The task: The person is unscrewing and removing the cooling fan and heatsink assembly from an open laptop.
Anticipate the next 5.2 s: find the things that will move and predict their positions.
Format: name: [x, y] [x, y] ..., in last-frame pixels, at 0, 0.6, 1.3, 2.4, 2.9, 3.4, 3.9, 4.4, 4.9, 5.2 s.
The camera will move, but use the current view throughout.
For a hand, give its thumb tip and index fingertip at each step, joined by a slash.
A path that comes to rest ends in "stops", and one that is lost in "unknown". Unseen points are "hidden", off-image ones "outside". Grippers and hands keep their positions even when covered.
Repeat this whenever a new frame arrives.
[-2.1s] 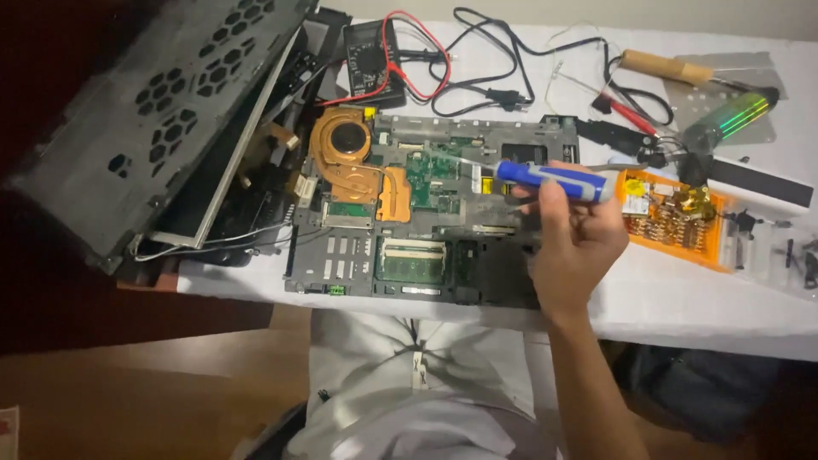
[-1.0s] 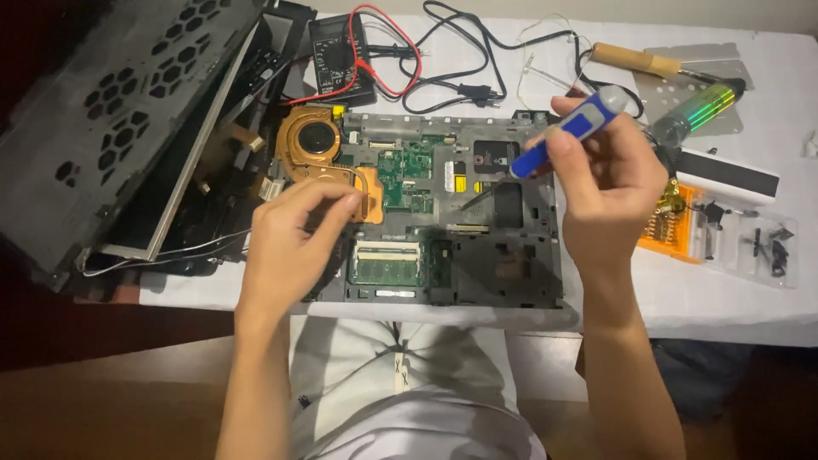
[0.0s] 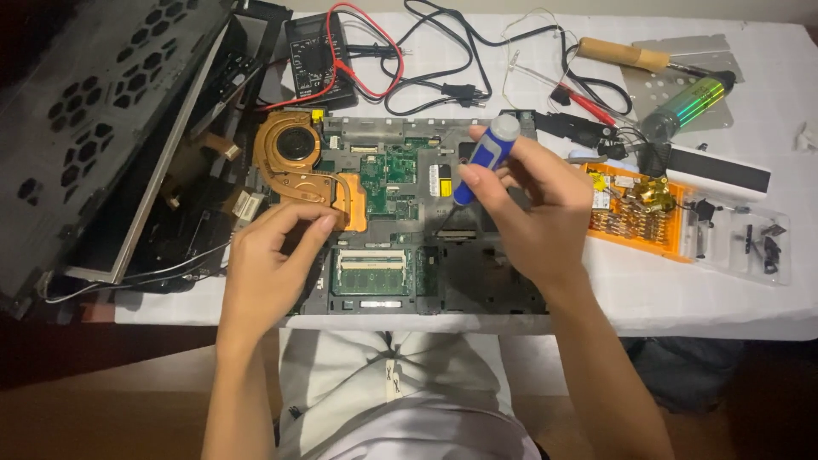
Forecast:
blue and grey screwdriver: [483, 161] [527, 162] [614, 176] [480, 165] [464, 160] [457, 160] [454, 169] [462, 195] [444, 159] [443, 146]
left hand: [329, 219]/[338, 220] [329, 222]/[340, 223] [433, 231]/[410, 179] [445, 227]/[454, 214] [437, 227]/[448, 219] [435, 228]/[443, 220] [429, 220]/[442, 205] [483, 183]/[503, 163] [490, 161]/[440, 154] [483, 146]/[436, 134]
right hand: [470, 166]/[474, 158] [528, 160]/[524, 131] [659, 154]/[638, 141] [459, 167]/[483, 139] [438, 169]/[467, 146] [436, 177]/[445, 151] [440, 192]/[455, 159] [444, 215]/[451, 206] [446, 206]/[442, 202] [427, 199]/[433, 171]

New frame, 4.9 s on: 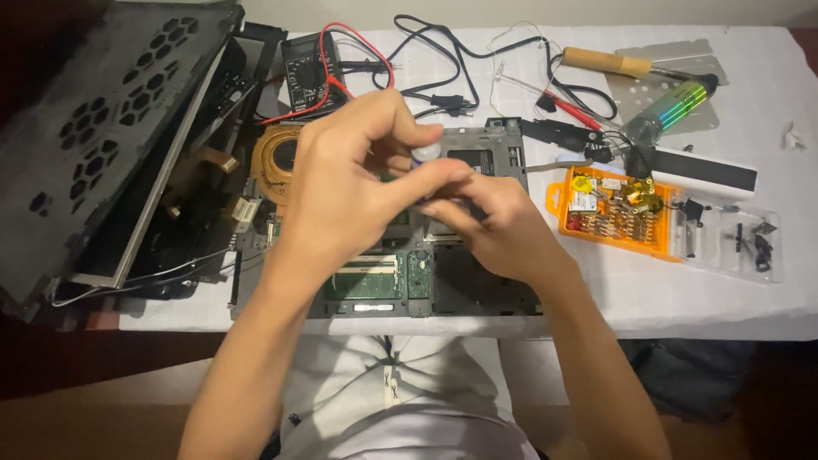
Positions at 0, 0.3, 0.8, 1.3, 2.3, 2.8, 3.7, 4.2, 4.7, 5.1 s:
blue and grey screwdriver: [424, 166] [422, 154] [442, 168] [429, 156] [303, 244] [289, 257] [222, 297] [239, 296] [241, 295] [283, 245]
left hand: [463, 166]/[415, 161] [455, 152]/[411, 142] [464, 182]/[435, 149] [431, 146]/[445, 103] [327, 249]/[316, 219] [311, 257]/[304, 230] [247, 281]/[229, 268] [265, 277]/[245, 269] [267, 276]/[251, 265] [295, 248]/[294, 220]
right hand: [431, 211]/[428, 208] [412, 204]/[417, 178] [427, 211]/[424, 181] [444, 193]/[437, 173] [443, 175]/[437, 169] [443, 176]/[437, 171] [528, 256]/[537, 225] [554, 248]/[556, 222] [539, 251]/[540, 229] [501, 250]/[504, 226]

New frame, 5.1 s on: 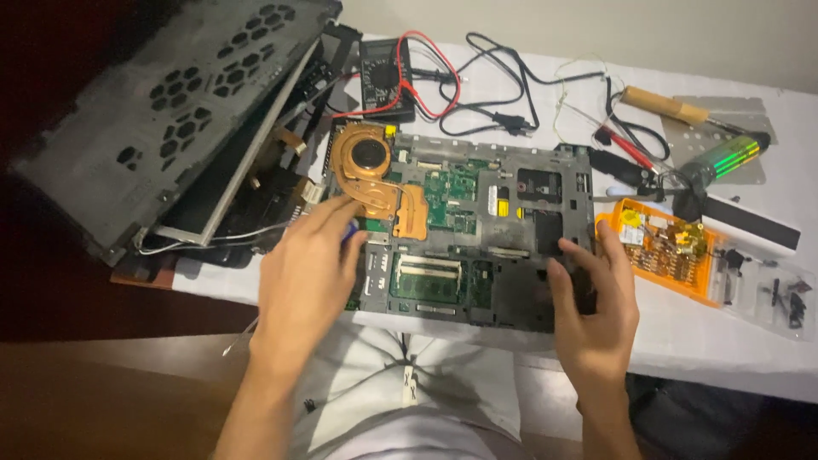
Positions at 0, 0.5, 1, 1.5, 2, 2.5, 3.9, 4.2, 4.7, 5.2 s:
blue and grey screwdriver: [348, 233] [390, 179] [381, 124] [380, 106] [374, 97] [383, 101] stops
left hand: [359, 237]/[361, 210] [390, 195]/[399, 168] [400, 88]/[412, 59] [385, 87]/[401, 60] [373, 72]/[387, 50] [405, 109]/[394, 58] [399, 111]/[399, 69] [399, 111]/[397, 69] stops
right hand: [557, 269]/[560, 247] [519, 239]/[519, 218] [433, 211]/[425, 183] [386, 182]/[384, 180] [385, 173]/[390, 180] [387, 183]/[396, 180] [391, 175]/[389, 177] stops

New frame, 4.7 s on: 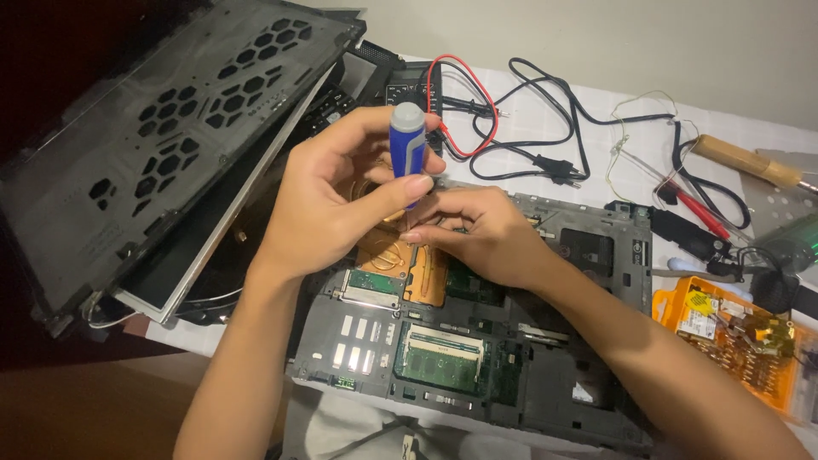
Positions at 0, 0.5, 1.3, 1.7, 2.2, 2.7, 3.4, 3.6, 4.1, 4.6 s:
left hand: [423, 180]/[420, 125] [420, 179]/[419, 126] [427, 194]/[439, 143] [425, 193]/[439, 142] [423, 189]/[437, 139] [422, 187]/[426, 137] [423, 186]/[423, 133] [421, 186]/[423, 134] [417, 177]/[415, 124] [422, 183]/[421, 126]

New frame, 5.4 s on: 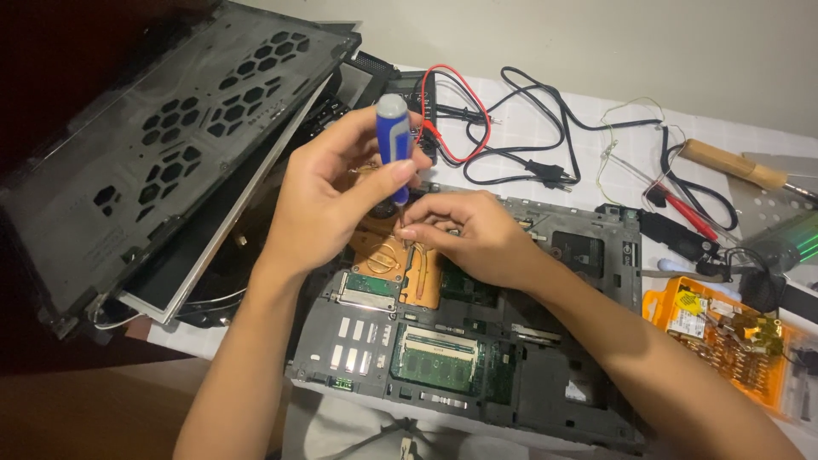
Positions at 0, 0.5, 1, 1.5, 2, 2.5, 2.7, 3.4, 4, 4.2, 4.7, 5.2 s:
blue and grey screwdriver: [396, 153] [385, 138] [396, 150] [390, 139] [398, 157] [387, 143] [378, 136] [378, 135] [393, 184] [391, 192] [387, 202] [390, 209]
left hand: [410, 167]/[414, 119] [397, 141]/[404, 100] [415, 169]/[410, 118] [404, 147]/[407, 114] [423, 185]/[409, 128] [415, 160]/[394, 137] [407, 148]/[390, 125] [399, 135]/[388, 112] [419, 200]/[405, 184] [414, 207]/[413, 189] [383, 177]/[434, 136] [389, 187]/[418, 154]
right hand: [403, 230]/[404, 238] [404, 227]/[397, 229] [403, 231]/[404, 238] [405, 226]/[400, 229] [404, 234]/[401, 236] [407, 226]/[400, 231] [405, 228]/[396, 227] [403, 233]/[394, 223] [392, 265]/[405, 268] [391, 270]/[391, 264] [391, 272]/[398, 271] [393, 270]/[397, 269]

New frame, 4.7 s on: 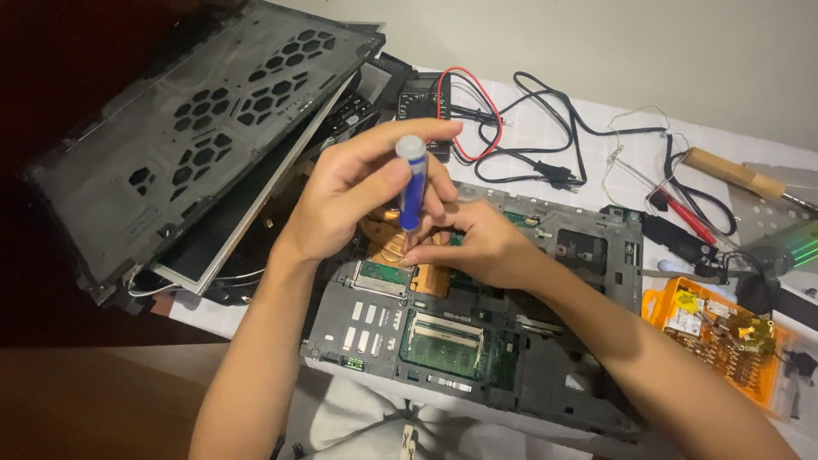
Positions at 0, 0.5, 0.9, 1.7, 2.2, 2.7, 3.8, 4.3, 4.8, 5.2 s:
blue and grey screwdriver: [412, 189] [415, 195] [425, 209] [434, 216] [430, 227] [396, 230] [323, 158] stops
left hand: [410, 165]/[456, 131] [415, 174]/[442, 146] [428, 202]/[464, 142] [435, 259]/[443, 226] [434, 263]/[437, 219] [433, 267]/[448, 212] [360, 171]/[358, 135] [360, 168]/[357, 134] [357, 166]/[352, 130] [361, 169]/[357, 136]
right hand: [406, 259]/[412, 259] [408, 258]/[410, 258] [408, 265]/[410, 246] [418, 257]/[407, 264] [415, 261]/[415, 260] [416, 265]/[408, 263] [397, 264]/[408, 224] [391, 275]/[395, 225] [394, 271]/[397, 220] [396, 270]/[398, 227]

